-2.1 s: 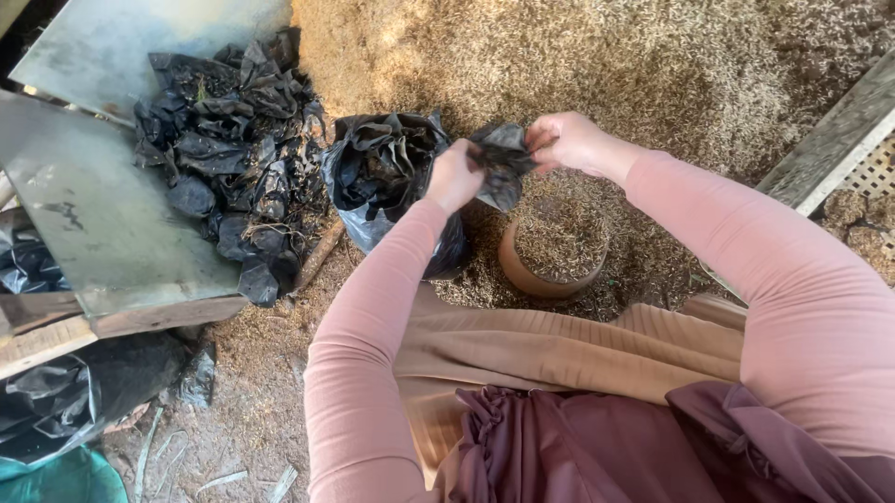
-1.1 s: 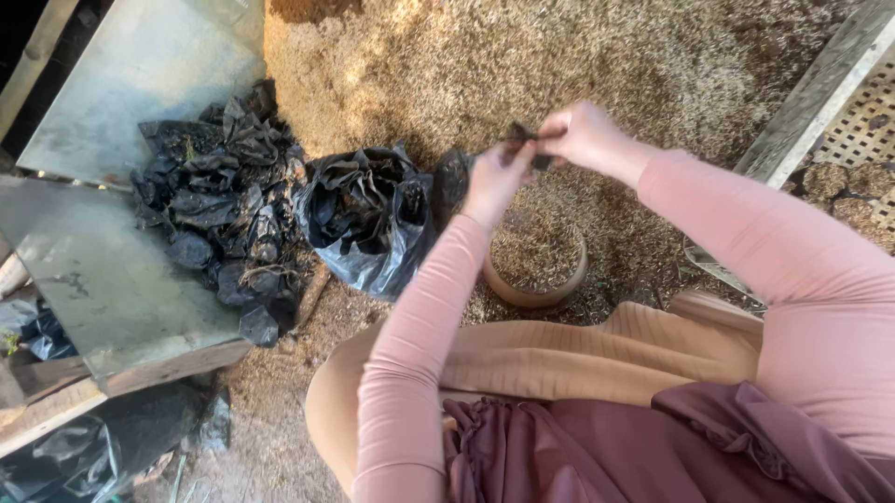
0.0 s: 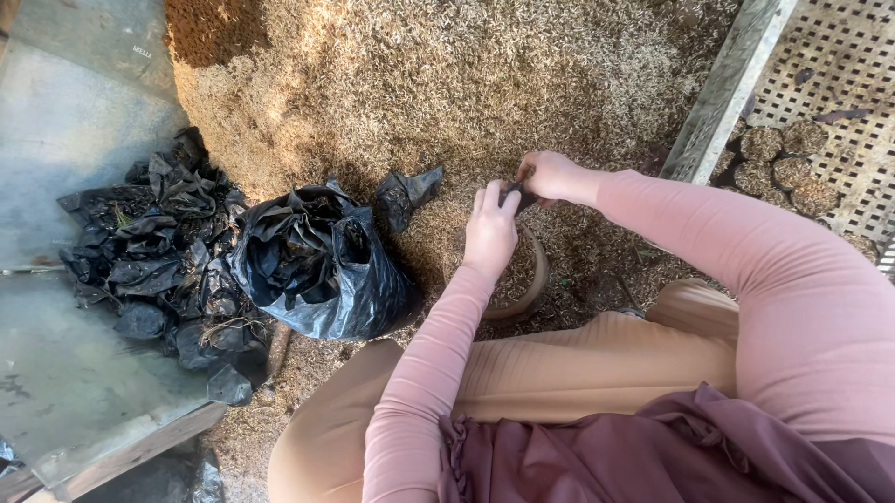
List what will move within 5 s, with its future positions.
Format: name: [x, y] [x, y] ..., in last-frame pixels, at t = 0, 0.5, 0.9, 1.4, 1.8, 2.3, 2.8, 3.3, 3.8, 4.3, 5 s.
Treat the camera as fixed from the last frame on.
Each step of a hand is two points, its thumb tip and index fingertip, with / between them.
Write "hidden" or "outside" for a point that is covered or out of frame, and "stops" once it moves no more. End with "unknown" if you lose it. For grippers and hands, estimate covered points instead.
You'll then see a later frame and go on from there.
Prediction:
small black plastic seedling bag: [515, 194] [512, 220] [499, 235] [496, 231] [482, 230] stops
left hand: [506, 216]/[515, 200] [495, 229]/[505, 214] [485, 240]/[487, 236] [484, 235]/[490, 220] [492, 240]/[479, 219] [488, 248]/[481, 217] [487, 246]/[485, 218] [490, 247]/[477, 222] [495, 244]/[481, 218] [481, 246]/[484, 219] [483, 266]/[475, 247]
right hand: [527, 190]/[519, 184] [612, 108]/[643, 94] [524, 179]/[514, 146] [511, 182]/[503, 156] [491, 233]/[482, 193] [510, 223]/[488, 232] [524, 218]/[522, 209] [485, 231]/[480, 208] [497, 237]/[497, 237] [482, 238]/[490, 213] [537, 215]/[532, 198]

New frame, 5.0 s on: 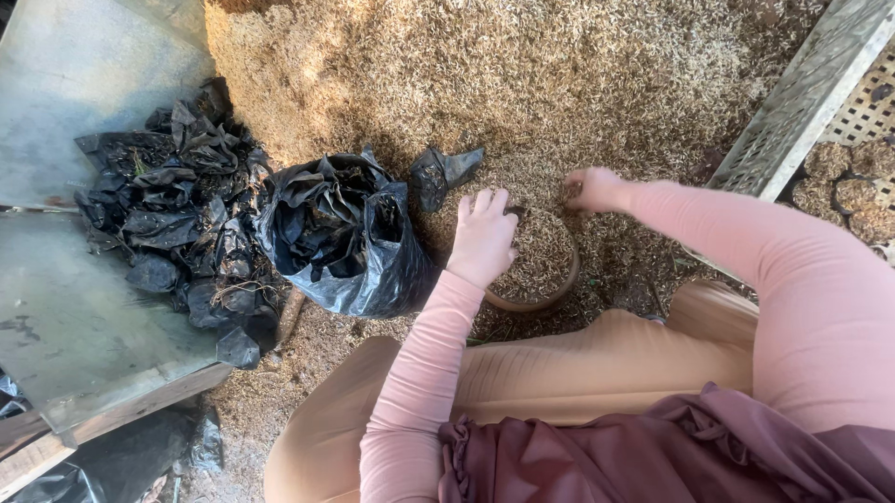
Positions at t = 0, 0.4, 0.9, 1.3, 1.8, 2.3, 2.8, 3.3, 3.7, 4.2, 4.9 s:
small black plastic seedling bag: [516, 218] [520, 238] [515, 237] [505, 237] [502, 231] [509, 229] [506, 230] [510, 234] [512, 231] [507, 227] [515, 231]
left hand: [511, 251]/[506, 231] [513, 245]/[508, 237] [504, 222]/[501, 209] [497, 216]/[492, 206] [439, 189]/[429, 172] [494, 219]/[485, 213] [491, 223]/[483, 211] [497, 227]/[490, 224] [499, 233]/[487, 229] [505, 226]/[496, 209] [502, 219]/[495, 215]
right hand: [568, 207]/[563, 190] [556, 209]/[549, 190] [527, 226]/[512, 214] [522, 242]/[513, 237] [532, 239]/[511, 240] [524, 233]/[515, 195] [543, 154]/[541, 150] [512, 232]/[509, 226] [521, 227]/[517, 208] [522, 208]/[520, 199] [572, 216]/[572, 192]

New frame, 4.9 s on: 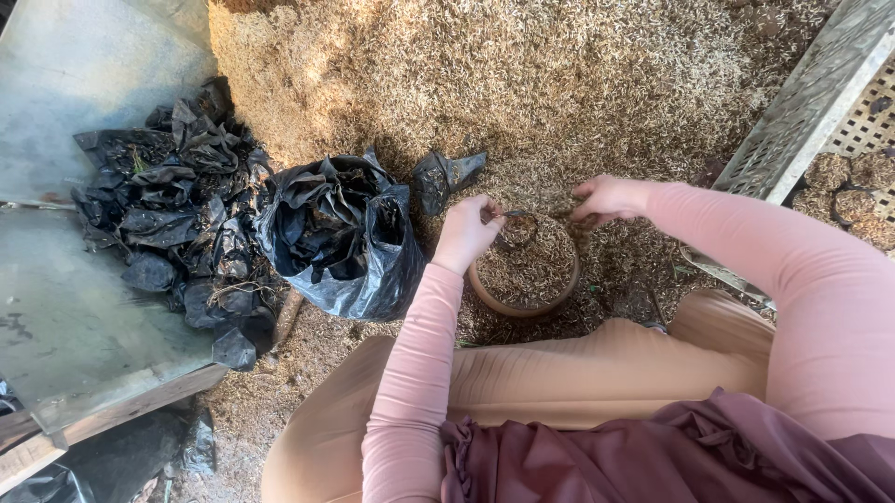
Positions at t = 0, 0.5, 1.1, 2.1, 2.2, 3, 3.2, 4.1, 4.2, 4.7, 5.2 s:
small black plastic seedling bag: [516, 231] [511, 229] [512, 229] [510, 225] [512, 225] [511, 229] [511, 226] [504, 224] [504, 228] [506, 230] [498, 228]
left hand: [503, 218]/[497, 214] [499, 215]/[493, 208] [494, 216]/[492, 211] [491, 217]/[494, 198] [495, 213]/[498, 197] [498, 210]/[494, 204] [495, 219]/[483, 216] [490, 218]/[484, 218] [489, 220]/[480, 218] [491, 216]/[486, 205] [483, 215]/[478, 204]
right hand: [573, 217]/[573, 193] [527, 228]/[519, 217] [540, 206]/[535, 219] [544, 182]/[548, 176] [543, 194]/[540, 179] [519, 208]/[516, 193] [532, 189]/[528, 172] [510, 228]/[501, 226] [510, 236]/[500, 233] [547, 250]/[531, 232] [512, 231]/[497, 225]

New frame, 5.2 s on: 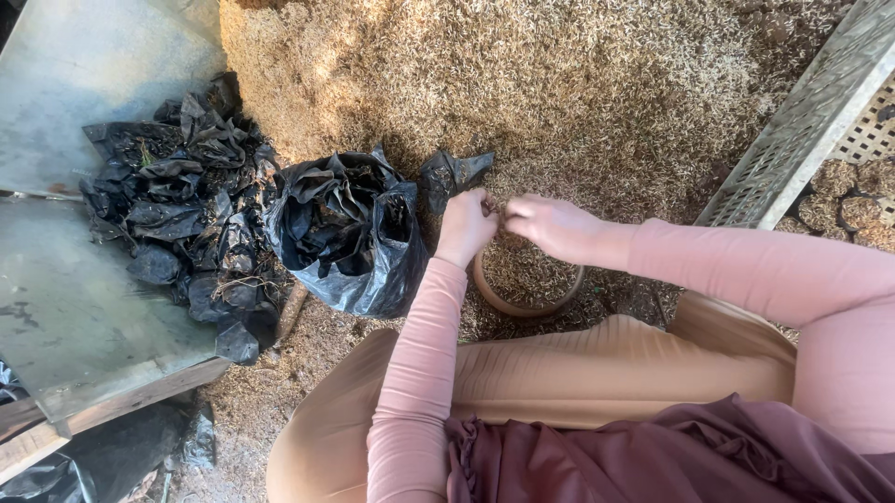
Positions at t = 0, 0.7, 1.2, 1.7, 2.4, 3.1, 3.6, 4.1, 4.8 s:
small black plastic seedling bag: [509, 228] [512, 237] [519, 233] [514, 233] [520, 228] [518, 232] [512, 231] [528, 233] [525, 236]
left hand: [494, 214]/[490, 203] [494, 259]/[510, 240] [499, 256]/[510, 240] [496, 258]/[504, 248] [498, 211]/[493, 210] [503, 216]/[495, 214] [500, 215]/[491, 217] [522, 262]/[519, 244] [522, 255]/[532, 244]
right hand: [523, 231]/[508, 224] [522, 246]/[510, 229] [526, 233]/[523, 230] [526, 226]/[512, 226] [544, 258]/[537, 209] [533, 220]/[527, 209] [532, 232]/[509, 231] [533, 204]/[523, 207] [542, 202]/[534, 197]

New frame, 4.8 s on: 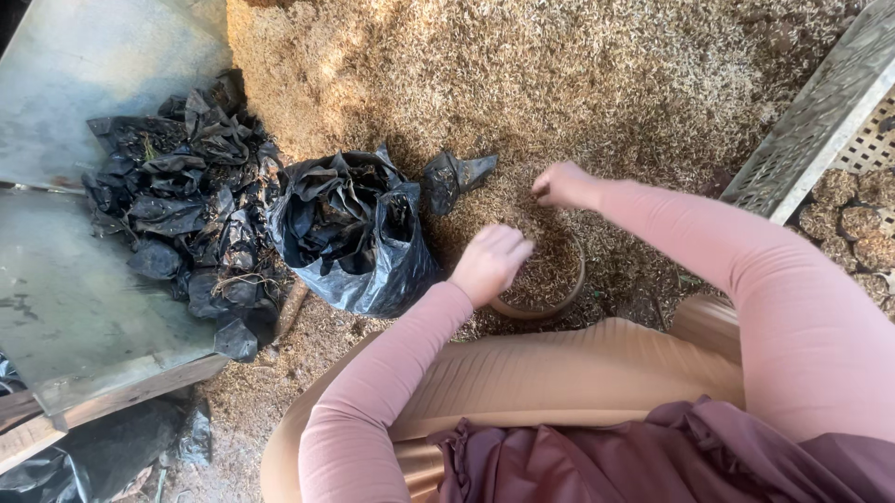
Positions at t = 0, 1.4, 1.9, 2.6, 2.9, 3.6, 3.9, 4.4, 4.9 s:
small black plastic seedling bag: [523, 238] [522, 234] [521, 232] [527, 234] [528, 233] [534, 227] stops
left hand: [520, 256]/[530, 246] [510, 226]/[508, 222] [508, 219]/[495, 207] [512, 223]/[494, 216] [512, 225]/[512, 213] [525, 217]/[518, 206] [522, 209]/[523, 195] [523, 209]/[517, 200] [520, 215]/[508, 211]
right hand: [540, 204]/[532, 199] [525, 227]/[516, 211] [530, 215]/[526, 213] [540, 214]/[540, 223] [535, 229]/[539, 219] [543, 207]/[549, 210] [535, 209]/[543, 192] [537, 214]/[533, 197] [543, 207]/[532, 207]

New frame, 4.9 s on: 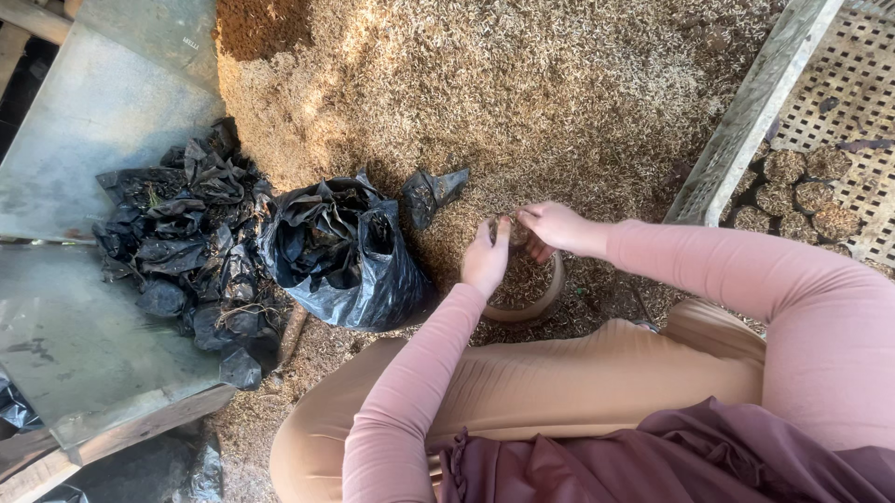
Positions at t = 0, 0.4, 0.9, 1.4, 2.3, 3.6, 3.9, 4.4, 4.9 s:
small black plastic seedling bag: [517, 232] [518, 236] [518, 239] [518, 238] outside hidden hidden hidden hidden
small black plastic seedling bag: [447, 183] [447, 183] [447, 183] [447, 183] [447, 183] [447, 183] [435, 194] [479, 189] [507, 202]
left hand: [501, 227]/[491, 224] [507, 231]/[505, 215] [506, 229]/[498, 218] [503, 233]/[499, 218] [557, 231]/[544, 239] [404, 213]/[402, 210] [427, 209]/[430, 181] [488, 207]/[483, 200] [501, 201]/[493, 188]
right hand: [522, 217]/[514, 219] [518, 231]/[517, 215] [517, 231]/[518, 214] [515, 232]/[517, 219] outside [563, 222]/[547, 201] [531, 272]/[517, 257] [482, 181]/[481, 185] [519, 205]/[519, 195]

